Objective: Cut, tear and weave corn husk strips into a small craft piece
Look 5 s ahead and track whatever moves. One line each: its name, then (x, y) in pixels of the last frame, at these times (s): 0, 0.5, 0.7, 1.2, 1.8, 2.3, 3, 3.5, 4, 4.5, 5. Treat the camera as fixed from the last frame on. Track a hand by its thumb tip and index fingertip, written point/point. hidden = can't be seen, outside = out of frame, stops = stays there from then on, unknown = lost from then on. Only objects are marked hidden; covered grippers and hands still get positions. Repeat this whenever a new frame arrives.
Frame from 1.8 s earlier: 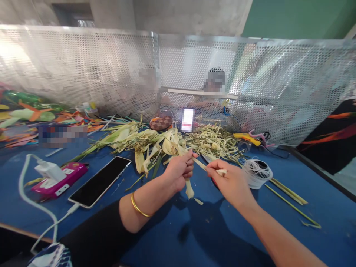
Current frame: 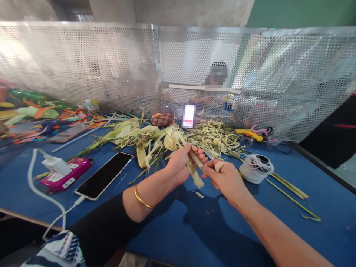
bundle of pale corn husk strips: (192, 162) (193, 155) (198, 156) (196, 150) (192, 149) (194, 149) (182, 150) (191, 161) (191, 161) (191, 159) (189, 164)
left hand: (190, 144)/(195, 150) (208, 153)/(209, 151) (219, 165)/(219, 165) (206, 155)/(202, 165) (199, 151)/(198, 159) (202, 153)/(198, 162) (184, 135)/(194, 136) (192, 144)/(201, 146) (191, 144)/(195, 149) (191, 145)/(193, 151) (187, 143)/(190, 148)
right hand: (200, 166)/(202, 176) (240, 146)/(226, 144) (228, 149)/(213, 147) (223, 150)/(225, 154) (230, 152)/(230, 160) (214, 157)/(216, 162) (226, 148)/(224, 154) (197, 167)/(201, 176) (196, 170)/(199, 175) (196, 170)/(201, 176) (194, 174)/(201, 183)

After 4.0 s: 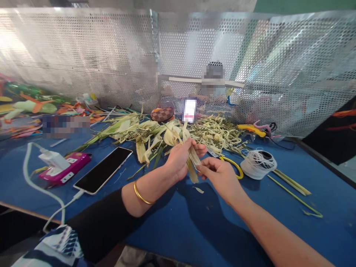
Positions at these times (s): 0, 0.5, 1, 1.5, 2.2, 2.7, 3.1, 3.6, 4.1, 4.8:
bundle of pale corn husk strips: (191, 156) (191, 154) (189, 159) (188, 162) (190, 164) (196, 157) (186, 165) (204, 158) (212, 154) (210, 154)
left hand: (191, 139)/(195, 144) (192, 140)/(194, 145) (187, 138)/(190, 143) (186, 137)/(187, 143) (188, 137)/(188, 144) (198, 147)/(200, 156) (184, 138)/(185, 142) unknown
right hand: (196, 166)/(199, 171) (197, 165)/(201, 172) (194, 170)/(201, 178) (193, 170)/(198, 179) (188, 168)/(194, 183) (192, 162)/(196, 174) (188, 178)/(190, 188) (205, 159)/(203, 151) (213, 151)/(217, 161) (224, 146)/(222, 136)

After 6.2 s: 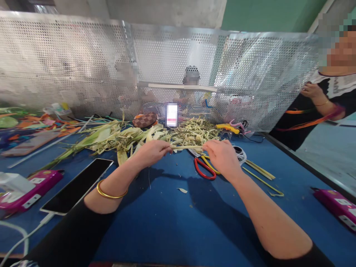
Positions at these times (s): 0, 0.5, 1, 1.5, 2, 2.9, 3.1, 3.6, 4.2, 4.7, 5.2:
bundle of pale corn husk strips: (185, 148) (185, 146) (181, 145) (180, 143) (181, 141) (165, 167) (172, 176) (163, 169) (160, 160) (155, 157) hidden
left hand: (170, 149)/(170, 154) (171, 145)/(163, 154) (163, 138)/(161, 141) (161, 132)/(160, 138) (156, 127)/(162, 136) (177, 142)/(178, 149) (190, 153)/(191, 161) (185, 147)/(180, 159) (178, 141)/(182, 151) (175, 138)/(177, 146) unknown
right hand: (204, 147)/(203, 152) (207, 146)/(205, 151) (204, 148)/(203, 155) (203, 148)/(202, 155) (202, 149)/(200, 156) (186, 160)/(181, 155) (199, 149)/(194, 134) (207, 159)/(203, 158) (210, 169)/(205, 151) (197, 158)/(197, 149) (194, 164)/(193, 153)

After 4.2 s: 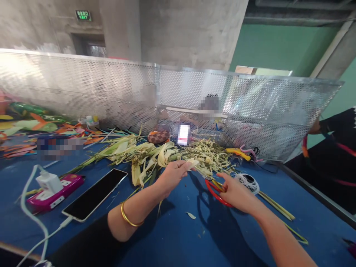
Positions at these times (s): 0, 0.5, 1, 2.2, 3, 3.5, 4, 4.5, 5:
bundle of pale corn husk strips: (174, 178) (170, 174) hidden (170, 176) (186, 202) (189, 207) (189, 208) (188, 210) (195, 195)
scissors with red and yellow handles: (215, 188) (219, 180) (223, 189) (218, 182) (219, 199) stops
right hand: (221, 194)/(216, 175) (209, 181)/(208, 171) (206, 186)/(204, 175) (208, 181)/(209, 172) (213, 176)/(209, 170) (212, 178)/(211, 182) (210, 179)/(206, 176) (212, 178)/(204, 171) (189, 189)/(189, 195)

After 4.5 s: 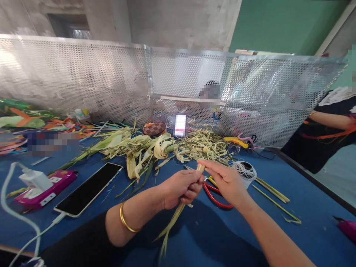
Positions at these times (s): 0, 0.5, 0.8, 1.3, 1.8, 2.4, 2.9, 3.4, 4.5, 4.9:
bundle of pale corn husk strips: (184, 200) (191, 185) (190, 170) (194, 175) (193, 176) (190, 175) (169, 169) (181, 170) stops
scissors with red and yellow handles: (214, 190) (214, 190) (214, 190) (214, 190) (214, 190) (214, 190) (210, 184) (197, 204) stops
spool of white string: (244, 174) (244, 174) (244, 174) (244, 174) (244, 174) (244, 174) (244, 174) (244, 174) (235, 167) (233, 168)
left hand: (206, 171)/(200, 182) (190, 156)/(190, 165) (180, 155)/(182, 159) (202, 181)/(206, 167) (192, 178)/(196, 178) (194, 174)/(196, 181) (187, 158)/(188, 167) (199, 153)/(200, 160) (199, 157)/(198, 162) (200, 158)/(199, 164)
right hand: (208, 167)/(200, 161) (185, 180)/(185, 186) (197, 175)/(199, 187) (205, 179)/(200, 178) (204, 175)/(205, 184) (215, 163)/(217, 176) (221, 191)/(217, 189) (219, 177)/(216, 174) (229, 169)/(236, 158) (237, 173)/(231, 161)

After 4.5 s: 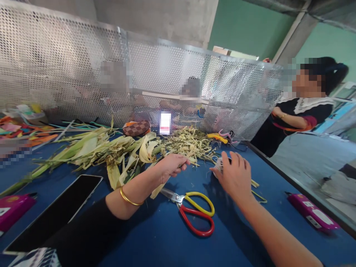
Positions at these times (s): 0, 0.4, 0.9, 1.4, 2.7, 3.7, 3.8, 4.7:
bundle of pale corn husk strips: (170, 174) (170, 175) (171, 177) (170, 177) (173, 184) (174, 171) (174, 171) (163, 162)
scissors with red and yellow handles: (189, 207) (189, 207) (189, 207) (189, 207) (189, 207) (189, 207) (189, 207) (226, 207)
left hand: (189, 159)/(188, 165) (189, 160)/(189, 166) (190, 161)/(190, 167) (189, 161)/(190, 168) (187, 169)/(189, 170) (191, 165)/(190, 172) (190, 163)/(189, 170) (179, 153)/(180, 159)
right hand: (215, 167)/(221, 156) (222, 170)/(215, 159) (210, 169)/(209, 171) (212, 180)/(206, 181) (218, 175)/(231, 165) (197, 160)/(193, 157) (203, 155)/(200, 153) (225, 214)/(213, 202)

